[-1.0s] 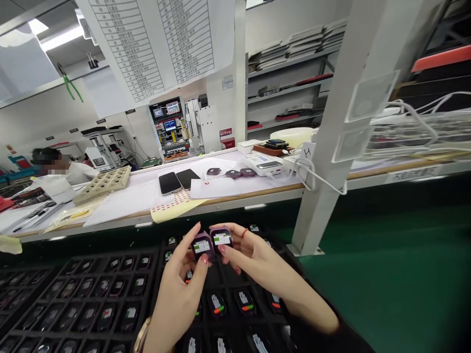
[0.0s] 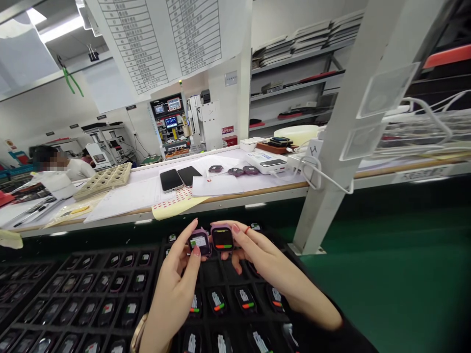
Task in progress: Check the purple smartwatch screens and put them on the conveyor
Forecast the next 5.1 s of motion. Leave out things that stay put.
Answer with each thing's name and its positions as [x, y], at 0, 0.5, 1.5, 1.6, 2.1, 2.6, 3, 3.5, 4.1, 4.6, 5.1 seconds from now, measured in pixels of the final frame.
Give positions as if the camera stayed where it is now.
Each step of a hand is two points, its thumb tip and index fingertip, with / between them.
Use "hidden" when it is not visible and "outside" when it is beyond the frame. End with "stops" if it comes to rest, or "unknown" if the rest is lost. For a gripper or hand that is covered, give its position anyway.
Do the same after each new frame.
purple smartwatch: [199, 242] [196, 241] [195, 242] [195, 242] [197, 245] [198, 243] [197, 246] [207, 262] [208, 270] stops
purple smartwatch: [222, 237] [223, 238] [220, 240] [220, 240] [222, 242] [220, 242] [220, 243] [232, 255] [232, 268] stops
purple smartwatch: [267, 242] [267, 242] [267, 242] [267, 242] [267, 242] [267, 242] [267, 242] [267, 242] hidden hidden [257, 235]
left hand: [197, 246]/[193, 222] [202, 249]/[192, 221] [202, 247]/[190, 221] [202, 247]/[191, 220] [199, 245]/[197, 227] [206, 251]/[196, 225] [205, 251]/[199, 232] [212, 272]/[208, 250] [177, 249]/[170, 242] [178, 250]/[175, 243] [179, 248]/[178, 245]
right hand: [228, 223]/[210, 226] [229, 223]/[211, 226] [217, 249]/[208, 227] [216, 249]/[208, 228] [218, 239]/[208, 231] [217, 245]/[207, 231] [216, 252]/[208, 234] [231, 269]/[223, 250] [254, 236]/[257, 234] [254, 236]/[257, 232] [245, 229]/[247, 230]

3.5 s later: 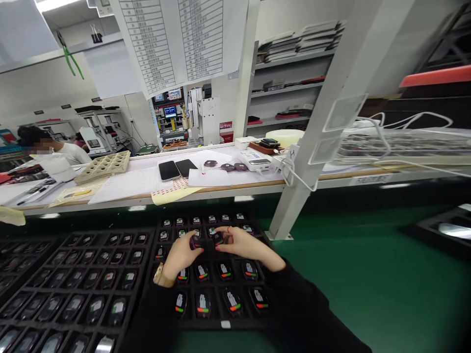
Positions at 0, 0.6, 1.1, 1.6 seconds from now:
purple smartwatch: [218, 237] [217, 249] stops
purple smartwatch: [247, 228] hidden hidden [240, 222]
left hand: [200, 249]/[198, 232] [171, 232]/[165, 226] [172, 233]/[169, 228] [173, 231]/[172, 229]
right hand: [215, 247]/[211, 232] [238, 223]/[240, 222] [238, 224]/[241, 221] [231, 217]/[232, 219]

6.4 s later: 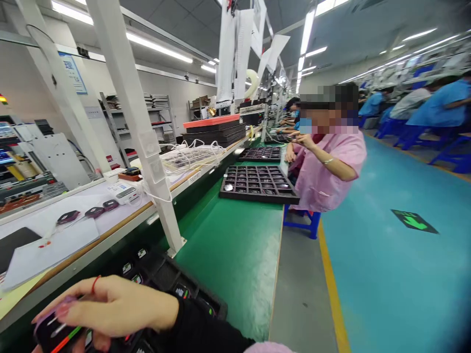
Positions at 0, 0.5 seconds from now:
right hand: [37, 332]/[29, 327] [51, 339]/[44, 322]

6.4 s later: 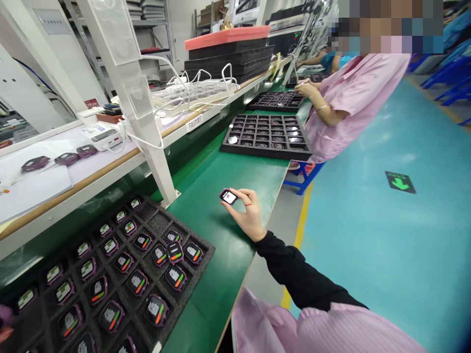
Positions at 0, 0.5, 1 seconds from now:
purple smartwatch: [229, 197] [198, 199] [91, 253]
right hand: [225, 200]/[229, 190] [191, 206]/[198, 192] [65, 277]/[80, 242]

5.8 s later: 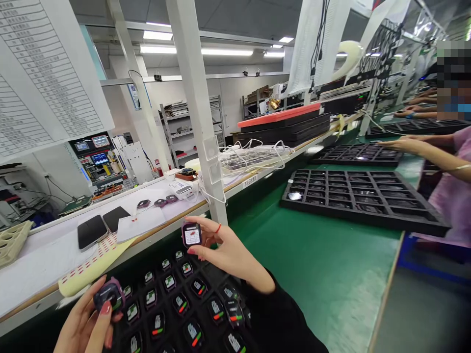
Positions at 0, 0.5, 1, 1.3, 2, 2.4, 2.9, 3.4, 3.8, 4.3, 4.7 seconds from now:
purple smartwatch: [192, 234] [180, 239] [178, 243] [179, 241] [182, 242] [182, 241] [181, 241] [180, 242] [180, 242] [180, 238] [182, 237]
right hand: [188, 250]/[182, 219] [177, 254]/[175, 227] [179, 233]/[172, 232] [178, 237]/[174, 229] [177, 238]/[177, 235] [178, 236]/[177, 234] [182, 232]/[175, 234] [181, 231]/[175, 235] [184, 230]/[173, 232] [182, 229]/[173, 229] [185, 227]/[174, 226]

